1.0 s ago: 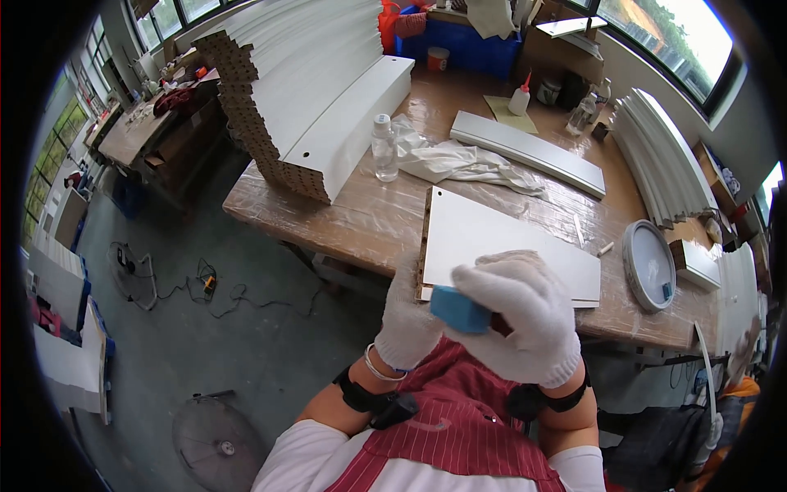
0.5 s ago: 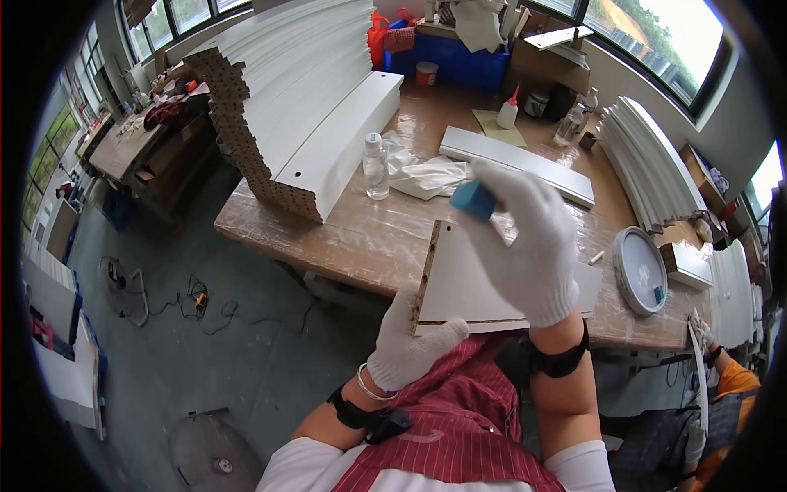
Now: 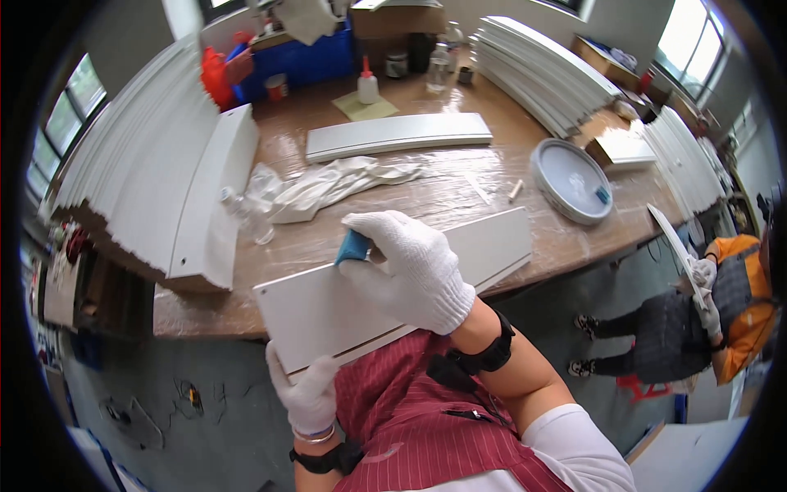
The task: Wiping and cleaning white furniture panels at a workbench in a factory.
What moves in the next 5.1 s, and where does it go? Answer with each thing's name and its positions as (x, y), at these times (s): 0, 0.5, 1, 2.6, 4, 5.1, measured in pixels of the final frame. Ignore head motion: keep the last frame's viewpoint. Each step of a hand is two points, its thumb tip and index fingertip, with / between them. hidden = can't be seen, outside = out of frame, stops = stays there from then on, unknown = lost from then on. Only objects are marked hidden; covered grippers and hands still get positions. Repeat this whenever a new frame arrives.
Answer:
white grooved furniture panel: (387, 307) (414, 280) (417, 285) (417, 287) (390, 283) (382, 291)
blue sanding sponge block: (353, 248) (545, 201) (548, 246) (550, 253) (389, 319) (409, 326)
left hand: (326, 359)/(292, 332) (295, 346)/(273, 315) (291, 332)/(281, 316) (293, 333)/(287, 318) (270, 339)/(294, 312) (287, 361)/(297, 329)
right hand: (354, 260)/(354, 216) (537, 203)/(543, 197) (541, 251)/(553, 239) (546, 259)/(559, 246) (400, 327)/(393, 300) (418, 337)/(415, 310)

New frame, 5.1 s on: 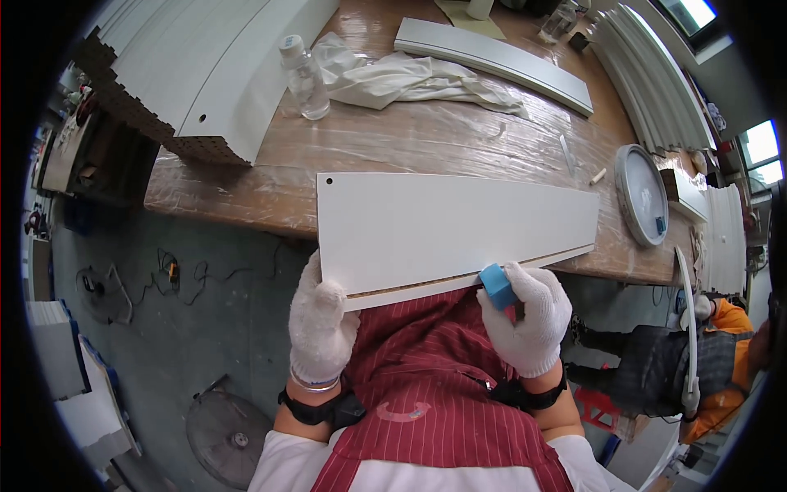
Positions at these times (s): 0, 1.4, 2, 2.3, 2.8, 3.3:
white grooved furniture panel: (473, 229) (459, 214) (475, 220) (465, 217) (461, 211) (441, 192)
blue sanding sponge block: (497, 285) (366, 300) (599, 256) (648, 231) (646, 215) (646, 215)
left hand: (320, 286)/(336, 239) (265, 243)/(343, 206) (289, 221)/(316, 202) (291, 217)/(303, 203) (317, 217)/(318, 197) (266, 215)/(267, 168)
right hand: (482, 294)/(504, 266) (380, 305)/(363, 269) (587, 259)/(605, 251) (638, 231)/(655, 230) (546, 238)/(573, 198) (543, 241)/(545, 214)

